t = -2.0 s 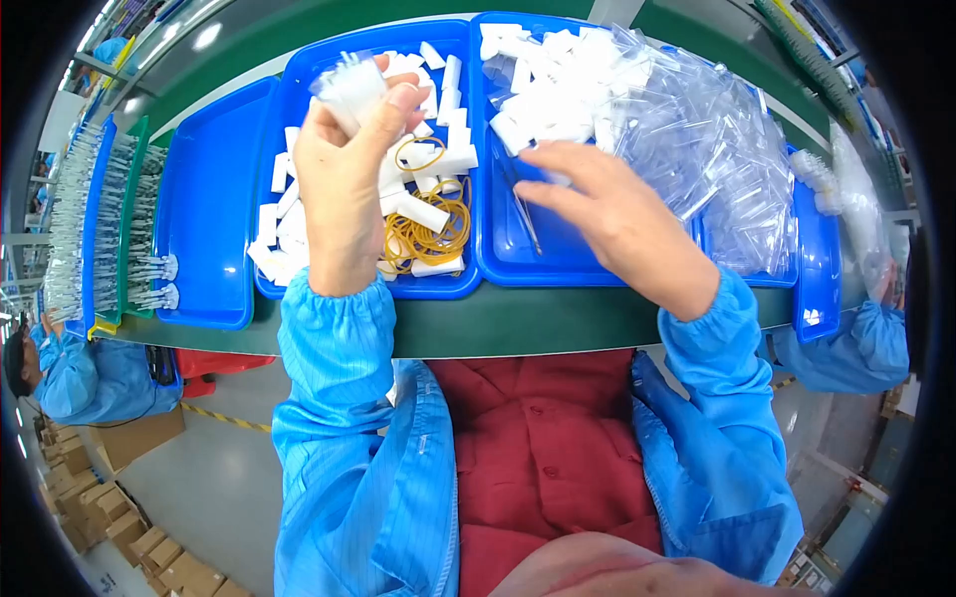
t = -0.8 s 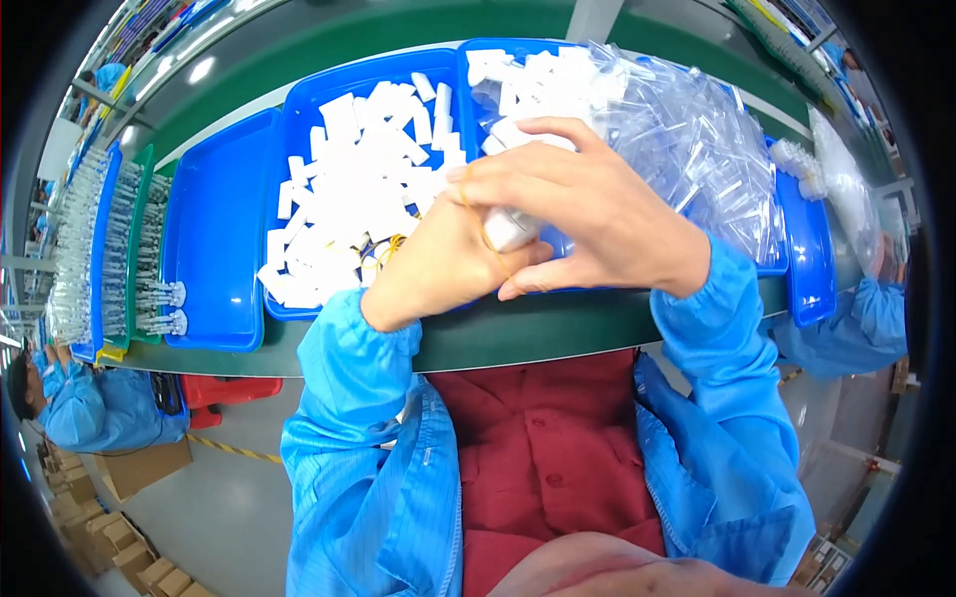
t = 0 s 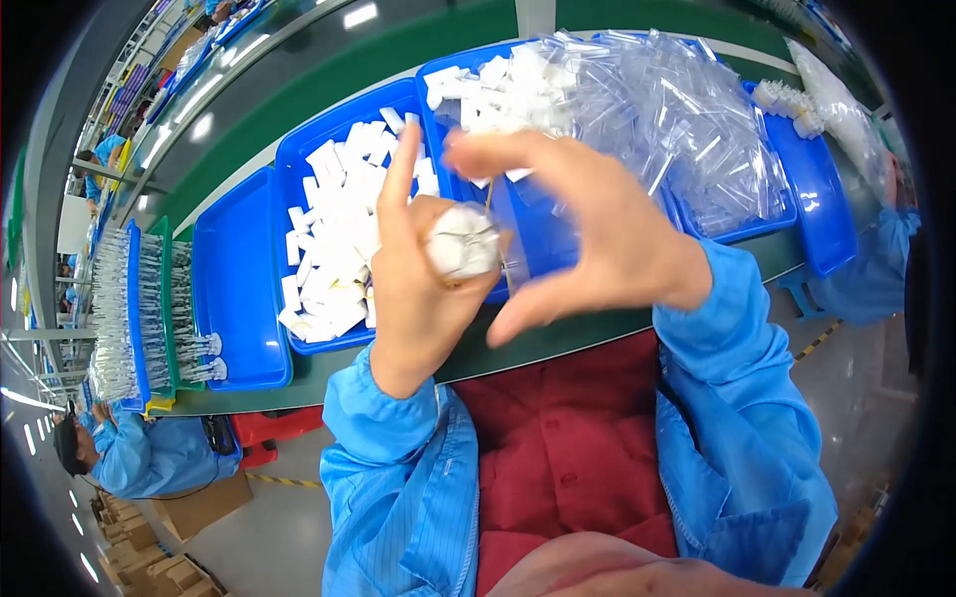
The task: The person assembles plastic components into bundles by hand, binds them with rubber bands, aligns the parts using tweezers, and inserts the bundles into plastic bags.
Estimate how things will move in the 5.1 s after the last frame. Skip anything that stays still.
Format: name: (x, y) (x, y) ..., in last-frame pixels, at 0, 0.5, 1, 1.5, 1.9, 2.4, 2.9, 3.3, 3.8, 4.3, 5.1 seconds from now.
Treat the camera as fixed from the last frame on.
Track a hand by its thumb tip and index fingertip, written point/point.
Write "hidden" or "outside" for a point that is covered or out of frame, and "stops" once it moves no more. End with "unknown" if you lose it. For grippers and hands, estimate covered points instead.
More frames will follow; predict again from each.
banded bundle of white parts in clear sleeves: (463, 243) (525, 275) (535, 269) (521, 267) (566, 309) (550, 270) (543, 272) (542, 249) (534, 274) (550, 261) (579, 265)
yellow rubber band: (490, 201) (486, 348) (503, 308) (520, 266) (567, 315) (553, 269) (545, 272) (518, 242) (535, 275) (550, 261) (592, 280)
left hand: (502, 245)/(437, 155) (492, 258)/(514, 265) (547, 261)/(466, 164) (536, 323)/(462, 213) (565, 365)/(522, 256) (571, 332)/(508, 213) (561, 324)/(509, 232) (540, 283)/(499, 215) (547, 332)/(473, 222) (549, 307)/(502, 211) (556, 310)/(566, 255)
right hand: (492, 292)/(477, 137) (517, 368)/(486, 354) (527, 302)/(506, 232) (584, 315)/(554, 209) (591, 343)/(575, 244) (585, 314)/(546, 212) (578, 334)/(541, 214) (544, 278)/(543, 210) (570, 313)/(530, 219) (567, 276)/(539, 230) (585, 326)/(555, 238)

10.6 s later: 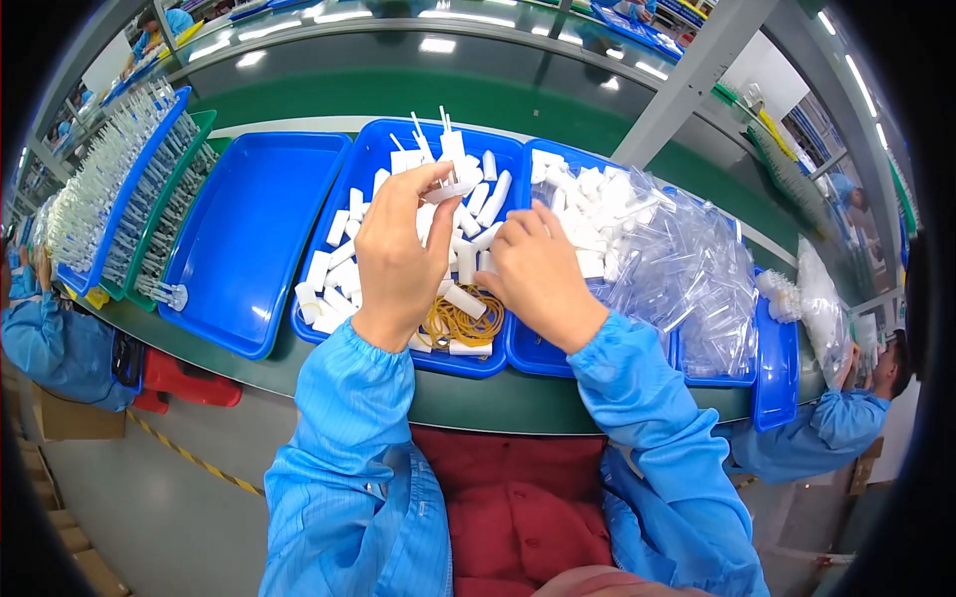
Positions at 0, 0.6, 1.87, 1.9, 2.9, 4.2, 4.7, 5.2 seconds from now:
white pronged plastic holder assembly: (442, 176) (437, 182) (536, 307) (536, 306) (433, 184) (556, 314) (552, 309) (528, 295)
white plastic wedge piece: (453, 151) (455, 153) (582, 289) (579, 287) hidden (599, 309) (592, 300) hidden
white plastic wedge piece: hidden hidden (610, 264) (609, 264) hidden (590, 297) (583, 291) hidden
white plastic wedge piece: hidden hidden hidden hidden hidden (630, 239) (612, 246) (583, 268)
left hand: (455, 201)/(449, 168) (450, 203)/(450, 171) (535, 326)/(573, 309) (533, 322)/(570, 307) (457, 207)/(457, 173) (546, 325)/(581, 302) (543, 321)/(577, 298) (533, 305)/(566, 279)
right hand: (493, 266)/(502, 247) (481, 279)/(470, 253) (628, 233)/(627, 221) (625, 234)/(623, 222) (489, 233)/(482, 223) (649, 248)/(623, 227) (636, 254)/(606, 229) (594, 270)/(590, 236)

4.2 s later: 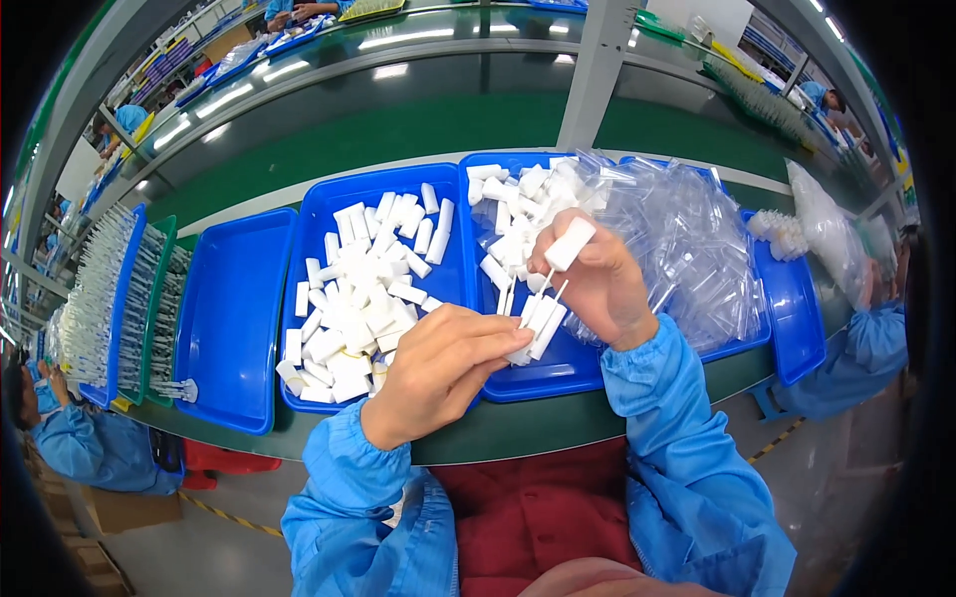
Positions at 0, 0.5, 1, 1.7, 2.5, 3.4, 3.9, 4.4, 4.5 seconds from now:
white pronged plastic holder assembly: (529, 331) (520, 327) (502, 315) (478, 297) (501, 304) (380, 241) (424, 254) (495, 296) (487, 300)
white plastic wedge piece: (569, 243) (546, 260) (519, 292) (482, 271) hidden hidden hidden hidden hidden
white plastic wedge piece: hidden hidden hidden hidden hidden hidden (472, 191) (517, 279) (505, 294)
left hand: (500, 357)/(523, 330) (496, 354)/(518, 327) (485, 339)/(501, 311) (456, 319)/(457, 303) (478, 333)/(490, 317) (391, 270)/(381, 255) (417, 291)/(424, 278) (482, 339)/(499, 324) (480, 336)/(489, 318)
right hand: (591, 248)/(560, 231) (572, 262)/(539, 241) (532, 291)/(519, 256) (529, 290)/(525, 276) (555, 281)/(548, 247) (460, 241)/(445, 231) (480, 182)/(464, 169) (534, 257)/(522, 235) (524, 282)/(519, 257)

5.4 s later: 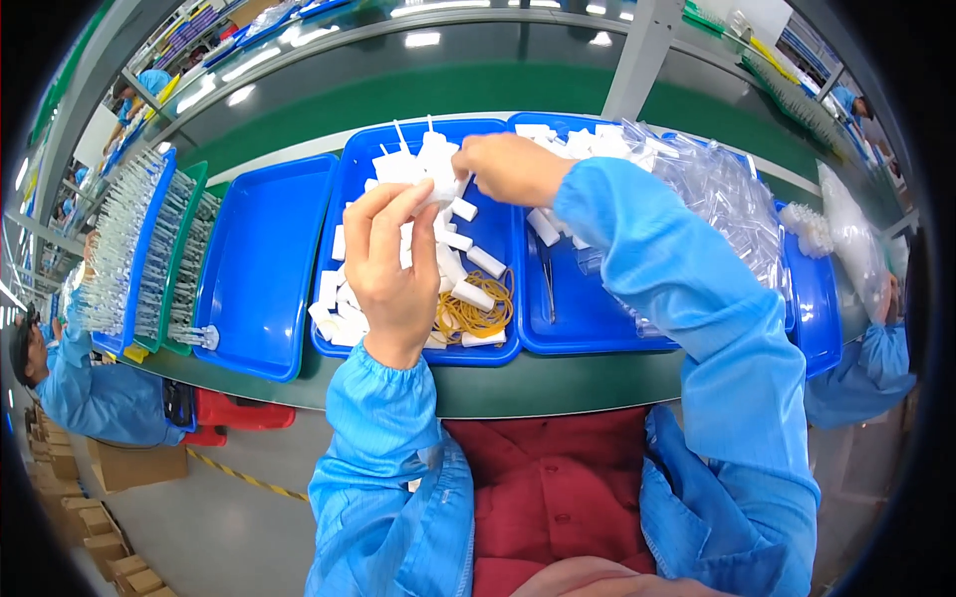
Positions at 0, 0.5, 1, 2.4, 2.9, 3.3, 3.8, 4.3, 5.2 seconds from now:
white pronged plastic holder assembly: (429, 172) (432, 176) (547, 242) (542, 239) (416, 166) (416, 169) (445, 189) (573, 239) (601, 263)
white plastic wedge piece: hidden hidden (587, 181) (556, 243) hidden hidden hidden hidden hidden
left hand: (433, 207)/(428, 182) (439, 207)/(442, 183) (523, 294)/(555, 270) (518, 282)/(536, 265) (414, 203)/(404, 183) (416, 206)/(410, 184) (447, 234)/(448, 220) (568, 308)/(500, 191) (626, 282)/(634, 248)
right hand: (483, 172)/(466, 168) (483, 169)/(488, 159) (597, 161)/(588, 150) (561, 240)/(566, 220) (518, 220)/(515, 213) (492, 247)/(487, 236) (527, 197)/(527, 156) (572, 273)/(574, 203) (576, 297)/(604, 204)

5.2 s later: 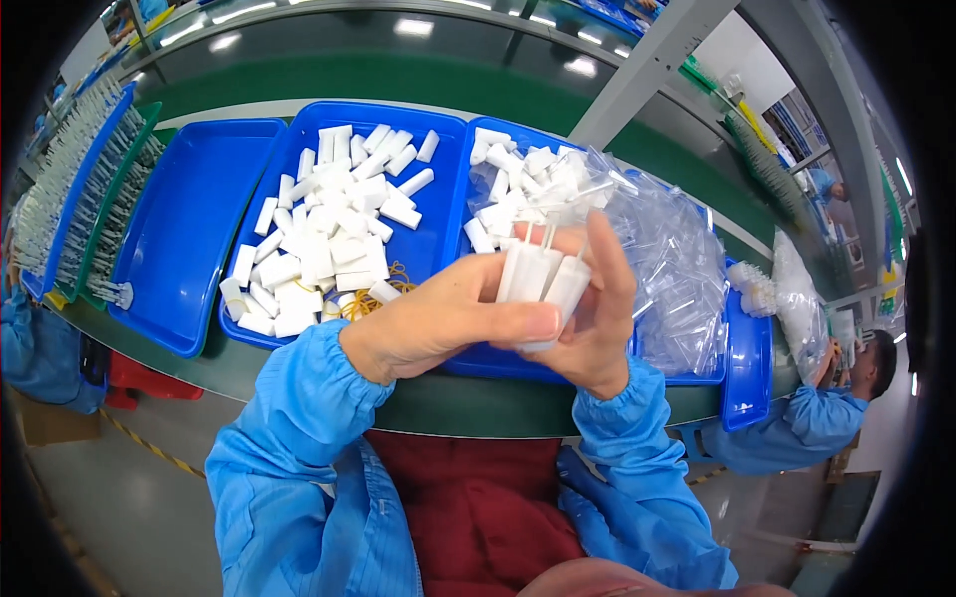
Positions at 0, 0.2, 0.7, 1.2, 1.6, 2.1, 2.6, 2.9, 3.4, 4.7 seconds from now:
white pronged plastic holder assembly: (539, 291) (532, 286) (521, 272) (518, 287) (551, 257) (542, 231) (551, 240) (551, 245) (555, 254) (520, 230)
left hand: (565, 318)/(577, 281) (574, 322)/(585, 306) (565, 311)/(560, 284) (515, 302)/(532, 250) (537, 310)/(547, 219) (519, 280)/(508, 206) (518, 289)/(517, 233) (513, 290)/(533, 259) (525, 306)/(552, 263) (513, 262)/(512, 220)
right hand: (504, 321)/(556, 229) (506, 332)/(522, 248) (504, 344)/(550, 222) (514, 310)/(535, 241) (551, 284)/(563, 213) (595, 248)/(586, 186) (589, 264)/(612, 189) (583, 268)/(598, 226) (563, 288)/(580, 258) (584, 315)/(599, 273)

